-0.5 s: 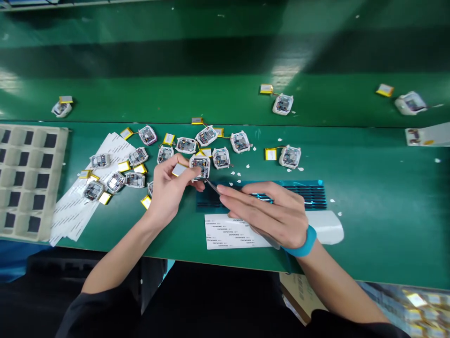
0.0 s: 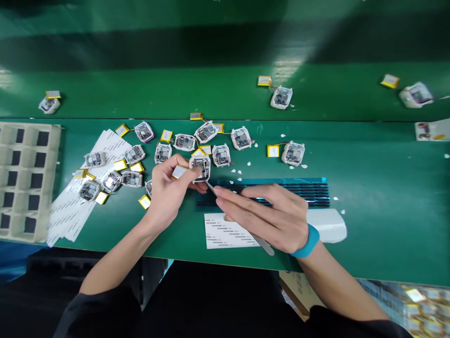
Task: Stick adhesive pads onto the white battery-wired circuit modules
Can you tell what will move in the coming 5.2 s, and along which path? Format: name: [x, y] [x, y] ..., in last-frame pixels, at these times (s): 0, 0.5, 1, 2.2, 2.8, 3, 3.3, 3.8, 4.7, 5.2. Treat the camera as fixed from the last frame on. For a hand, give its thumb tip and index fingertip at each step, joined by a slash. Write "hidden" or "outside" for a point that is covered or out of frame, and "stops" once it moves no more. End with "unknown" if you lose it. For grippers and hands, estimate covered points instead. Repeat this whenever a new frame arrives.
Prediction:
white circuit module with wired battery: [200, 168] [203, 164] [200, 158] [227, 174] [220, 182] [213, 183] [216, 184] [218, 187] [217, 181] [224, 185]
metal tweezers: [239, 217] [240, 214] [246, 196] [247, 190] [245, 204] [252, 203] [255, 198] [254, 199] [249, 202] [294, 218]
left hand: [205, 168]/[192, 176] [210, 166]/[198, 166] [210, 158]/[195, 148] [234, 176]/[231, 166] [227, 182]/[227, 174] [225, 179]/[217, 178] [230, 180]/[224, 178] [228, 184]/[234, 182] [226, 183]/[220, 176] [225, 186]/[218, 186]
right hand: [223, 206]/[218, 201] [227, 207]/[220, 201] [243, 196]/[232, 190] [240, 182]/[239, 170] [245, 188]/[224, 180] [244, 186]/[226, 184] [243, 185]/[231, 185] [245, 184]/[231, 180] [249, 186]/[226, 179] [232, 184]/[224, 177]

